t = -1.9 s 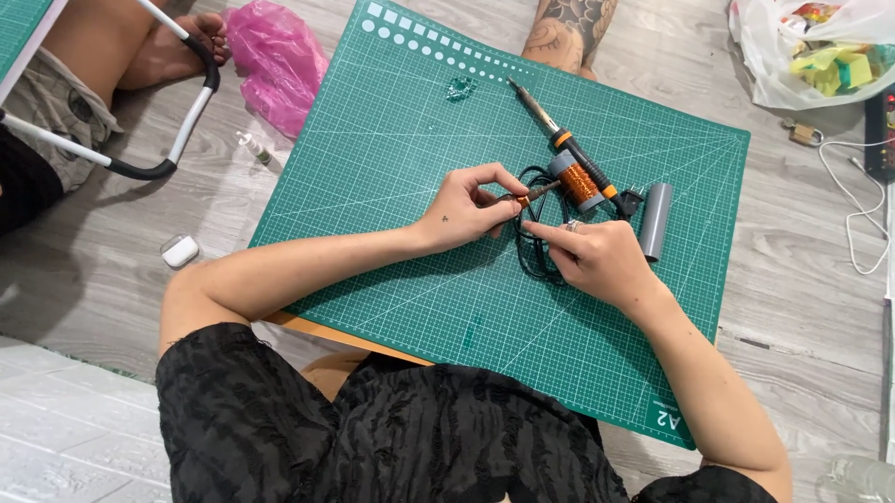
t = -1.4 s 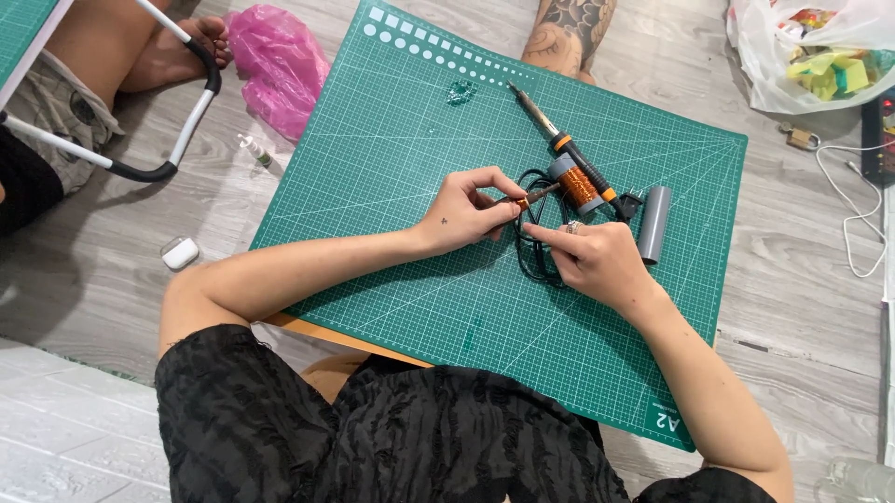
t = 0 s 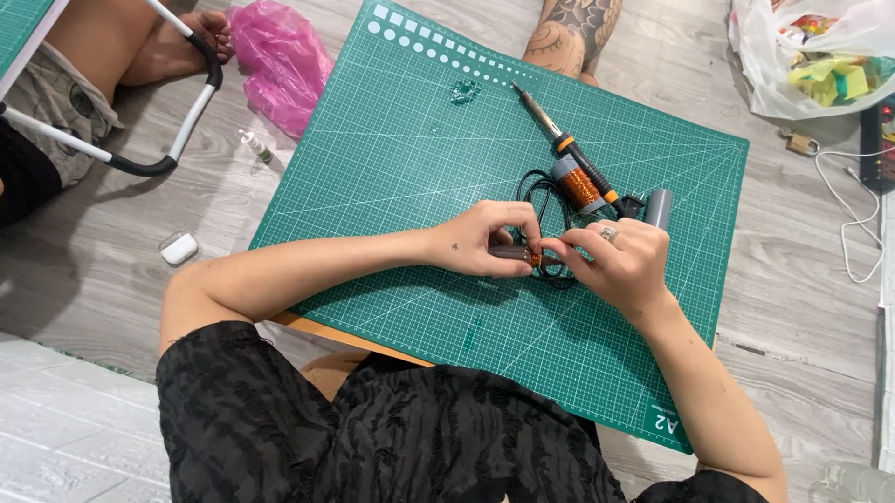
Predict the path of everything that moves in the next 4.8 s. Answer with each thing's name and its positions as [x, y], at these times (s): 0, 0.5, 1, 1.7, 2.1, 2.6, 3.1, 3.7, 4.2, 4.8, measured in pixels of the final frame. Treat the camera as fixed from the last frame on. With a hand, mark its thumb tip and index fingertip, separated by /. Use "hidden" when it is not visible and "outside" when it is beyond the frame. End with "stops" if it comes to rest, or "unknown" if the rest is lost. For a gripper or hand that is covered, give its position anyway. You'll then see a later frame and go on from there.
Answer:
brown-handled tool with copper wire coil: [533, 257] [528, 194] [524, 193] [527, 198] [526, 199] [529, 205] [536, 248] [532, 272] [536, 251] [534, 215]
left hand: [532, 265]/[535, 251] [521, 195]/[523, 193] [522, 193]/[529, 183] [525, 200]/[533, 187] [524, 201]/[530, 190] [523, 208]/[531, 197] [529, 257]/[538, 242] [523, 283]/[540, 238] [530, 256]/[535, 249] [526, 217]/[531, 210]
right hand: [554, 235]/[569, 239] [562, 222]/[543, 207] [556, 237]/[536, 233] [555, 247]/[530, 240] [555, 245]/[527, 238] [558, 239]/[533, 232] [567, 234]/[538, 232] [554, 235]/[555, 233] [556, 238]/[564, 240] [554, 229]/[540, 232]

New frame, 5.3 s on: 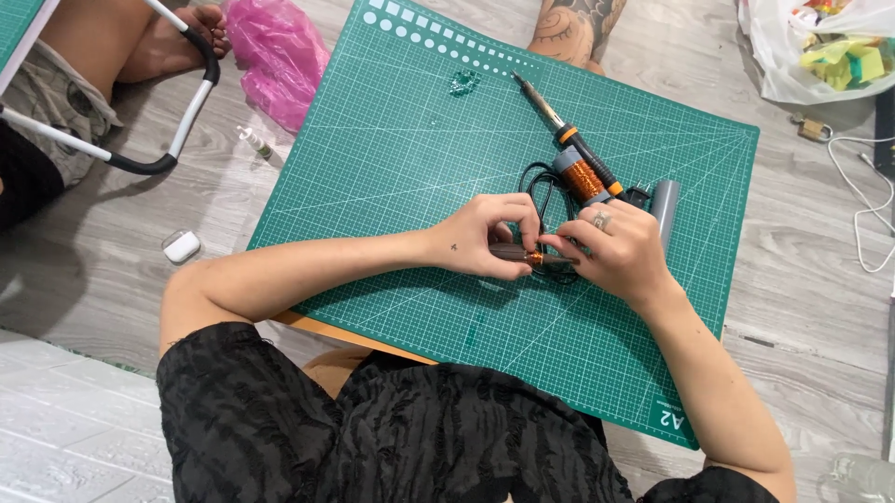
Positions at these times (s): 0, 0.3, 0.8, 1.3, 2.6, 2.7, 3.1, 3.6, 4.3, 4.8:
brown-handled tool with copper wire coil: [534, 257] [534, 262] [535, 261] [534, 205] [524, 180] [523, 179] [526, 189] [525, 191] [533, 213] [537, 233]
left hand: [531, 265]/[530, 247] [527, 271]/[532, 248] [527, 273]/[533, 251] [526, 209]/[529, 200] [518, 185]/[521, 175] [520, 185]/[521, 173] [524, 197]/[528, 178] [522, 210]/[526, 181] [530, 228]/[532, 201] [528, 243]/[536, 222]
right hand: [547, 229]/[566, 233] [545, 234]/[573, 241] [550, 234]/[576, 241] [575, 224]/[571, 227] [557, 227]/[550, 229] [555, 233]/[551, 237] [553, 236]/[548, 236] [565, 226]/[560, 226] [541, 227]/[536, 222] [571, 211]/[564, 212]

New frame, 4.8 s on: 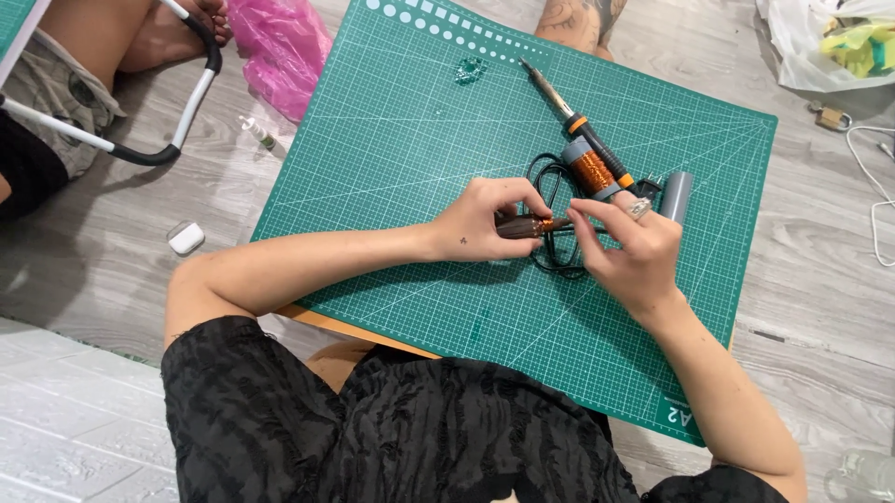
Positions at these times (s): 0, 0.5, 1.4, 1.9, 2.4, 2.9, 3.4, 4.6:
brown-handled tool with copper wire coil: [544, 225] [540, 202] [544, 251] [549, 246] [541, 227] [542, 201] [542, 253] [535, 202]
left hand: [534, 236]/[543, 213] [534, 212]/[539, 191] [544, 261]/[550, 252] [546, 259]/[548, 246] [549, 238]/[551, 217] [536, 207]/[545, 193] [544, 266]/[548, 249] [543, 211]/[544, 195]
right hand: [580, 203]/[573, 204] [566, 223]/[557, 227] [558, 229]/[555, 226] [560, 223]/[567, 225] [555, 227]/[557, 231] [566, 220]/[551, 219] [560, 219]/[569, 222] [558, 215]/[545, 216]

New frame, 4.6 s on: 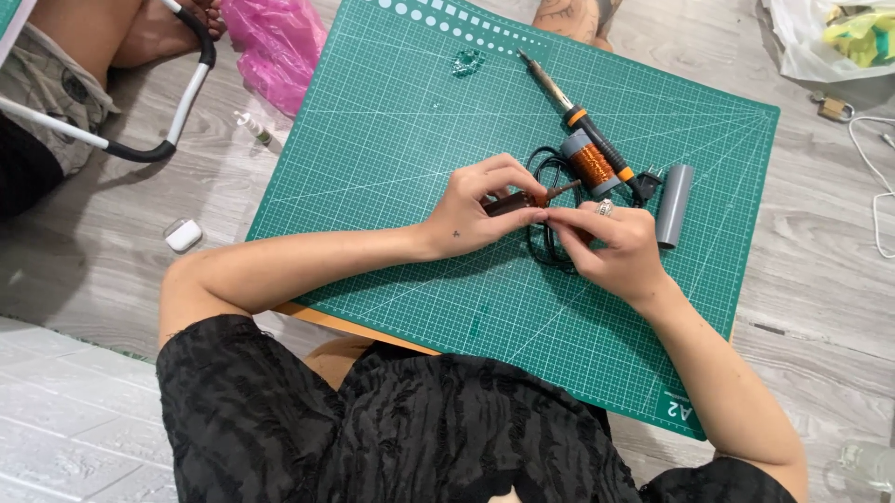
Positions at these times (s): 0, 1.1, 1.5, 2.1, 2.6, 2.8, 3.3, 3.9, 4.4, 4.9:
brown-handled tool with copper wire coil: [536, 200] [539, 261] [539, 265] [542, 254] [545, 216] [542, 198] [534, 182] [533, 179] [538, 187] [540, 198]
left hand: [544, 209]/[545, 193] [535, 270]/[539, 261] [536, 277]/[537, 265] [540, 260]/[536, 250] [543, 228]/[553, 211] [542, 211]/[548, 194] [536, 196]/[539, 167] [532, 192]/[536, 170] [531, 191]/[534, 181] [532, 203]/[533, 194]
right hand: [559, 213]/[546, 214] [550, 230]/[553, 230] [556, 232]/[560, 235] [557, 236]/[557, 238] [550, 230]/[550, 227] [559, 223]/[543, 210] [565, 216]/[545, 198] [567, 214]/[543, 205] [569, 213]/[546, 209] [563, 213]/[547, 216]

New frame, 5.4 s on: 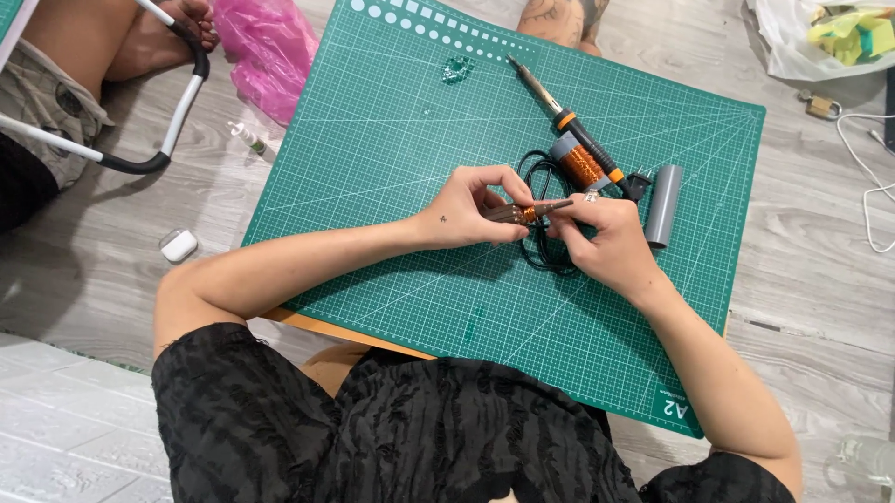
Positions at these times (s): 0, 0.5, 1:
brown-handled tool with copper wire coil: [529, 212] [532, 249] [534, 257]
left hand: [522, 230]/[527, 202] [524, 262]/[532, 243] [526, 267]/[533, 251]
right hand: [557, 214]/[539, 217] [547, 215]/[550, 216] [546, 224]/[555, 226]

